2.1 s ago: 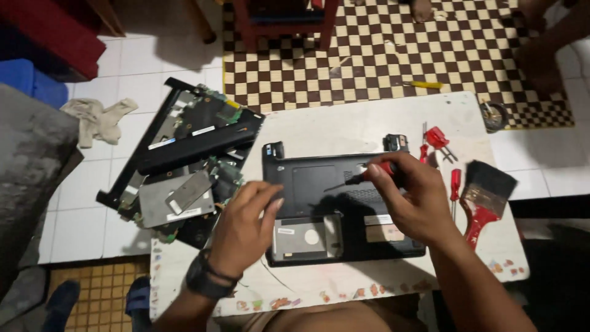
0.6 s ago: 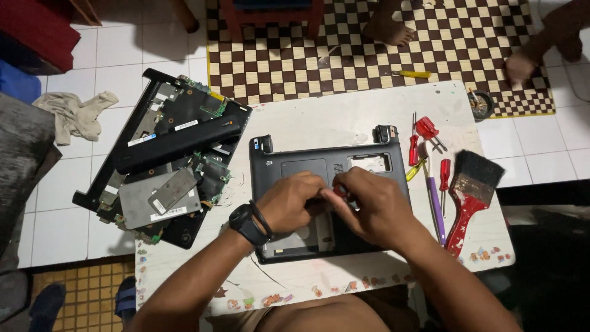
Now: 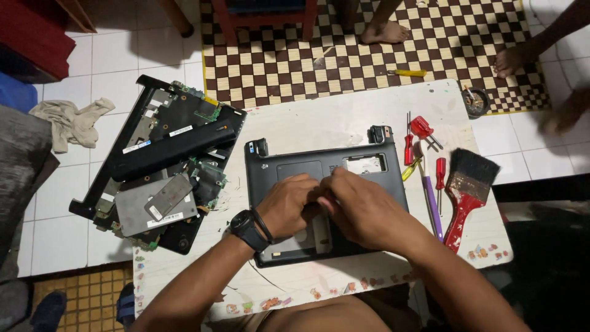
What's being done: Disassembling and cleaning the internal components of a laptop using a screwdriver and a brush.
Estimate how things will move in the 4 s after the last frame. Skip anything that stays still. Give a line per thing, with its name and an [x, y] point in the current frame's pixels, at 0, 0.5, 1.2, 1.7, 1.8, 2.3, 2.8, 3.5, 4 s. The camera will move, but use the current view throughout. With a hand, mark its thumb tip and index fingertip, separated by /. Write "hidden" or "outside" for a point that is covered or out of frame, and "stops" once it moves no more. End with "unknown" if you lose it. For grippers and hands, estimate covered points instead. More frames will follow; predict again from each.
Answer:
red-handled screwdriver with black collar: [326, 194] [327, 194] [329, 196] [329, 197] [329, 194] [330, 196] [331, 197] [287, 190] [258, 188]
left hand: [317, 201]/[317, 213] [327, 206]/[318, 208] [328, 203]/[323, 205] [332, 204]/[329, 204] [330, 203]/[325, 204] [334, 208]/[317, 205] [338, 204]/[319, 204] [267, 216]/[275, 216] [254, 206]/[262, 209]
right hand: [324, 202]/[325, 193] [325, 197]/[327, 191] [334, 203]/[327, 192] [335, 208]/[317, 198] [336, 210]/[324, 191] [330, 213]/[330, 194] [330, 209]/[327, 192] [275, 202]/[278, 191] [242, 195]/[248, 186]

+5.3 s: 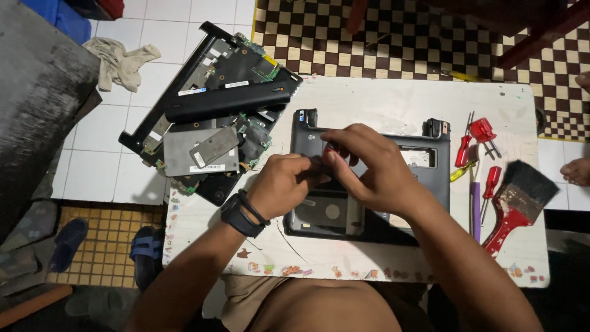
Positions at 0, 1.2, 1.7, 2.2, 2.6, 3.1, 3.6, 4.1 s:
red-handled screwdriver with black collar: [330, 155] [322, 174] [323, 178] [326, 178] [329, 178] [331, 175] [332, 173] [334, 171]
left hand: [315, 177]/[319, 178] [320, 179]/[318, 190] [326, 189]/[324, 190] [320, 186]/[320, 192] [327, 186]/[318, 196] [325, 187]/[314, 195] [327, 185]/[318, 192] [330, 186]/[319, 189]
right hand: [332, 156]/[320, 135] [326, 173]/[321, 165] [320, 188]/[325, 173] [327, 192]/[320, 176] [329, 193]/[327, 181] [338, 190]/[333, 184] [338, 190]/[334, 184] [338, 180]/[337, 171]

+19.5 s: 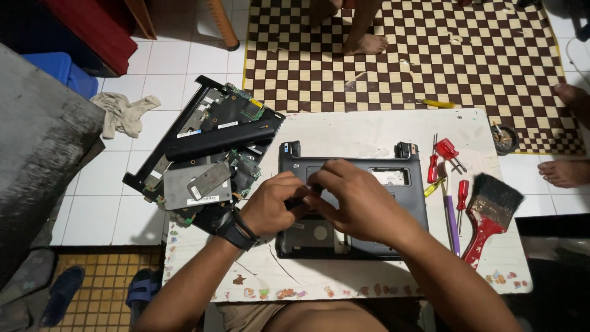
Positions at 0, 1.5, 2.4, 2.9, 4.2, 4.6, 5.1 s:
red-handled screwdriver with black collar: [312, 191] [387, 191] [385, 194] [380, 195] [406, 189] [399, 198] [391, 201]
black laptop access cover panel: [313, 172] [313, 172] [313, 172] [313, 172] [340, 188] [345, 186] [355, 183]
left hand: [315, 202]/[306, 206] [321, 215]/[314, 176] [320, 214]/[315, 183] [308, 210]/[319, 190] [304, 204]/[316, 192] stops
right hand: [314, 202]/[311, 190] [388, 185]/[394, 180] [383, 194]/[382, 191] [376, 195]/[378, 195] [425, 195]/[428, 189] [410, 212]/[417, 200] [393, 222]/[405, 207]

